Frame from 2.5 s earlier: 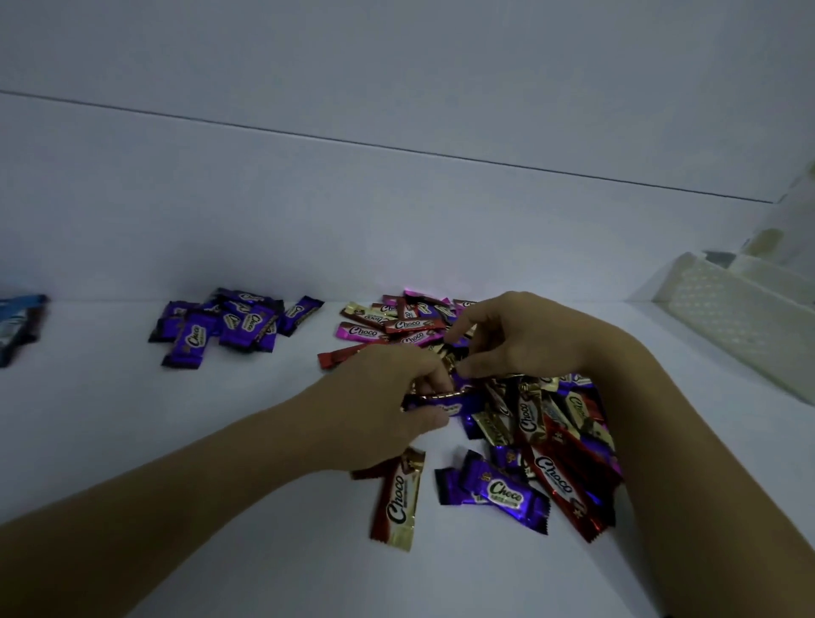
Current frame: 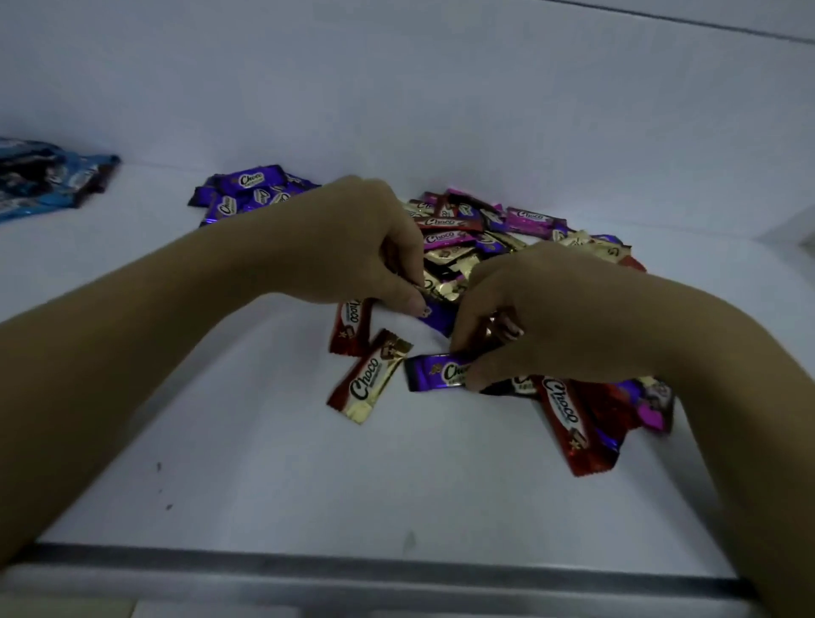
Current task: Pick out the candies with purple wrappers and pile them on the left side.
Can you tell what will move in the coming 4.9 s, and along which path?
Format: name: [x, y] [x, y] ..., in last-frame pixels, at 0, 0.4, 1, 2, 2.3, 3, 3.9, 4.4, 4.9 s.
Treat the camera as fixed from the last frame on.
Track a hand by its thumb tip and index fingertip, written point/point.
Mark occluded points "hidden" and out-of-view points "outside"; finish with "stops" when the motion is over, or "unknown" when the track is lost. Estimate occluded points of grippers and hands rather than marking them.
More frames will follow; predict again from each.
purple Choco candy: [441, 372] [442, 296] [287, 186] hidden hidden hidden hidden hidden hidden
purple Choco candy: hidden [420, 271] [251, 185] hidden hidden hidden hidden hidden hidden
purple Choco candy: [517, 385] [517, 385] [517, 385] [517, 380] [524, 336] [489, 239] hidden hidden hidden
purple Choco candy: hidden hidden hidden hidden [664, 354] [549, 240] hidden hidden hidden
red candy: hidden hidden hidden [600, 389] [600, 389] [600, 389] [600, 389] [600, 389] [586, 399]
right hand: [468, 383]/[478, 369] [441, 299]/[442, 282] [321, 186]/[328, 187] [643, 364]/[641, 337] [635, 347]/[661, 307] [551, 222]/[556, 221] [383, 191]/[381, 157] [647, 381]/[643, 358] [607, 432]/[597, 365]

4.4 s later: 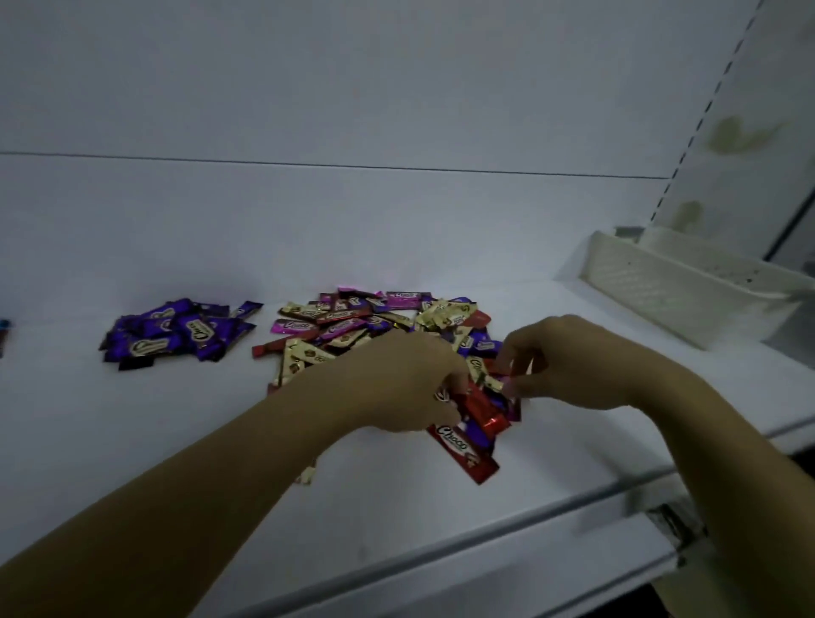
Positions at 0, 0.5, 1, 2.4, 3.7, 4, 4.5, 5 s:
red candy: [484, 410] [472, 415] [466, 418] [461, 432] stops
purple Choco candy: hidden hidden hidden [449, 387] [148, 345] hidden hidden hidden
left hand: [467, 407]/[473, 384] [471, 408]/[449, 369] [459, 406]/[454, 371] [440, 392]/[442, 378] [169, 353]/[169, 334] [317, 349]/[314, 330] [468, 379]/[462, 362] [466, 371]/[461, 352]
right hand: [498, 389]/[493, 375] [486, 432]/[469, 389] [490, 435]/[468, 388] [472, 430]/[469, 376] [219, 313]/[241, 294] [443, 326]/[451, 312] [498, 362]/[484, 335] [507, 327]/[513, 331]

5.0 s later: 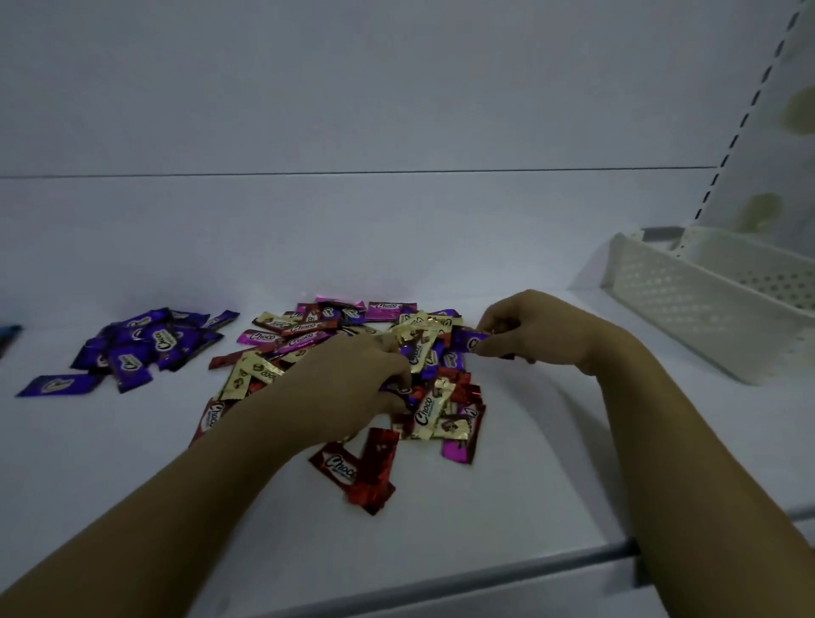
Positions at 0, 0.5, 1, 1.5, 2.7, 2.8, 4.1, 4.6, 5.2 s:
purple Choco candy: [474, 342] [443, 303] [287, 278] [134, 340] hidden hidden hidden hidden hidden
purple Choco candy: [405, 391] [414, 360] [243, 300] [71, 346] hidden hidden hidden hidden hidden
purple Choco candy: hidden hidden hidden hidden [345, 383] [352, 382] [330, 361] [274, 318] [91, 343]
purple Choco candy: hidden hidden hidden hidden hidden hidden [387, 342] [345, 290] [171, 339]
left hand: [415, 394]/[419, 371] [410, 331]/[404, 341] [229, 286]/[228, 301] [63, 359]/[65, 359] [335, 406]/[346, 385] [340, 400]/[344, 380] [332, 363]/[344, 343] [283, 313]/[277, 310] [100, 353]/[114, 327]
right hand: [471, 344]/[480, 349] [445, 309]/[447, 316] [297, 284]/[311, 296] [129, 340]/[167, 347] [429, 355]/[420, 346] [419, 354]/[415, 339] [401, 356]/[415, 360] [345, 284]/[353, 297] [168, 341]/[184, 321]

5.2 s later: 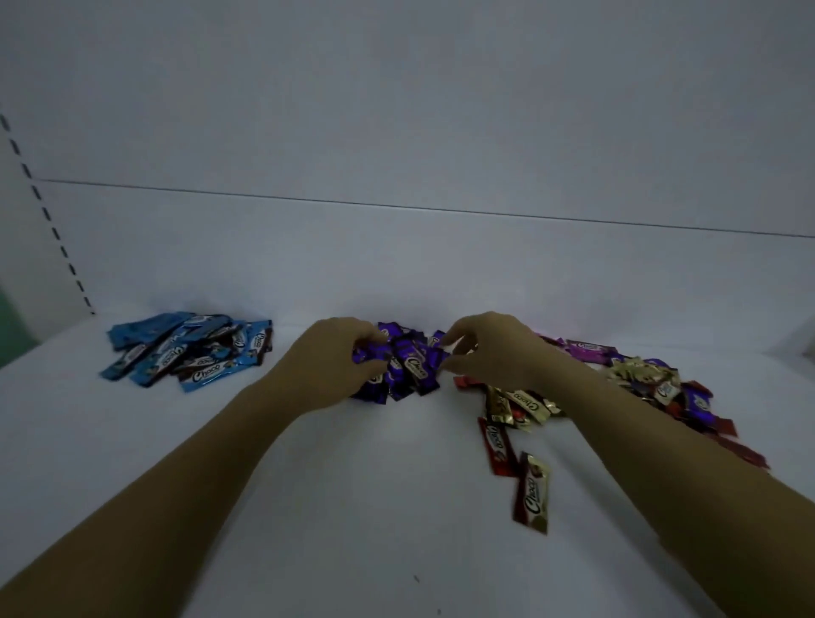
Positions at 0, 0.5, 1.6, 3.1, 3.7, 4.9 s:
purple Choco candy: hidden hidden hidden [559, 334] [383, 340] hidden
purple Choco candy: hidden hidden [579, 360] [612, 329] [430, 344] hidden
left hand: [385, 364]/[386, 341] [568, 380]/[561, 344] [575, 355]/[561, 356] [562, 317]/[558, 323] [373, 337]/[379, 330] [582, 370]/[589, 370]
right hand: [440, 361]/[439, 342] [632, 364]/[621, 347] [588, 357]/[580, 344] [617, 321]/[618, 335] [440, 339]/[441, 335] [628, 401]/[611, 380]

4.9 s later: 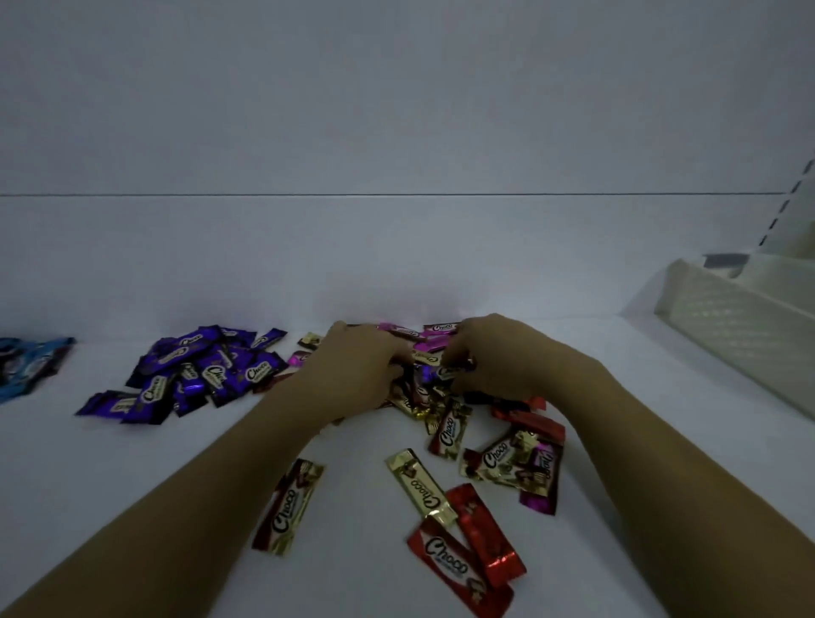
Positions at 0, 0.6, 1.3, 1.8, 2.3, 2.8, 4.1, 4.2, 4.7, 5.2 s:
purple Choco candy: hidden [370, 321] [154, 339] [143, 349] hidden hidden hidden hidden hidden hidden
purple Choco candy: [439, 371] [436, 335] [215, 352] [212, 361] hidden hidden hidden hidden hidden hidden
purple Choco candy: hidden hidden hidden hidden hidden [512, 384] [521, 332] [524, 326] [515, 330] [504, 337]
left hand: [402, 355]/[417, 354] [364, 289]/[369, 293] [127, 332]/[135, 337] [152, 349]/[158, 322] [413, 398]/[413, 367] [501, 397]/[488, 370] [492, 384]/[491, 369] [507, 388]/[492, 368] [492, 361]/[482, 359] [480, 353]/[471, 365]
right hand: [448, 383]/[440, 362] [438, 340]/[442, 335] [238, 345]/[237, 338] [231, 350]/[236, 317] [499, 366]/[480, 346] [523, 391]/[511, 368] [520, 335]/[517, 333] [523, 330]/[520, 325] [518, 333]/[511, 329] [493, 345]/[499, 345]

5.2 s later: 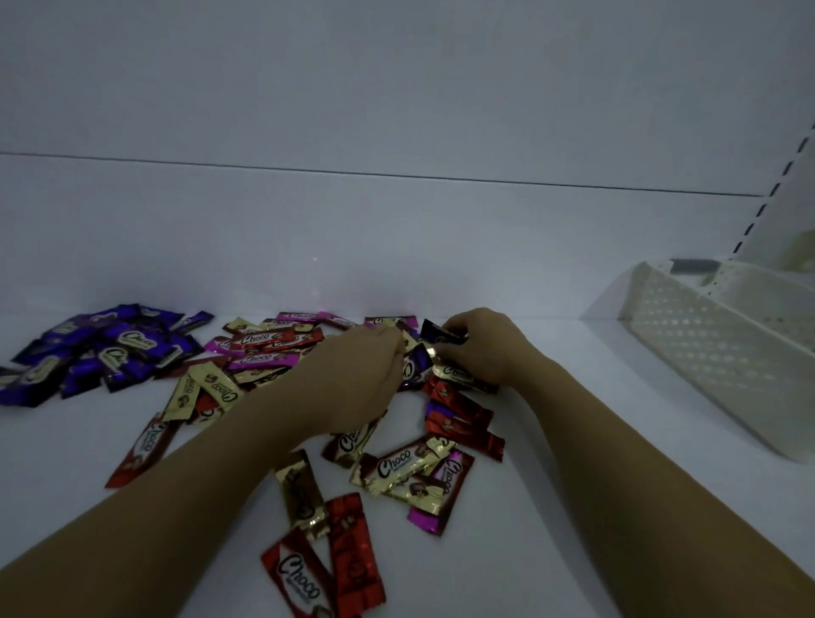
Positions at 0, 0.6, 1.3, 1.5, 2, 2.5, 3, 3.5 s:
purple Choco candy: [443, 335] [460, 330] [387, 329] [316, 316] [95, 335] hidden hidden hidden
purple Choco candy: [413, 366] [395, 337] [321, 338] [220, 341] [36, 336] hidden hidden hidden
purple Choco candy: hidden [483, 318] [468, 409] [468, 409] [468, 409] [468, 409] [468, 409] [455, 409]
left hand: [403, 351]/[394, 364] [388, 317]/[382, 338] [324, 318]/[318, 333] [226, 312]/[224, 325] [31, 339]/[30, 341] [155, 326]/[170, 313] [408, 322]/[390, 322] [417, 343]/[400, 340]
right hand: [428, 343]/[439, 344] [459, 333]/[487, 341] [387, 336]/[392, 340] [321, 320]/[324, 322] [93, 340]/[110, 326] [241, 330]/[246, 319] [463, 352]/[459, 342] [463, 414]/[447, 386]

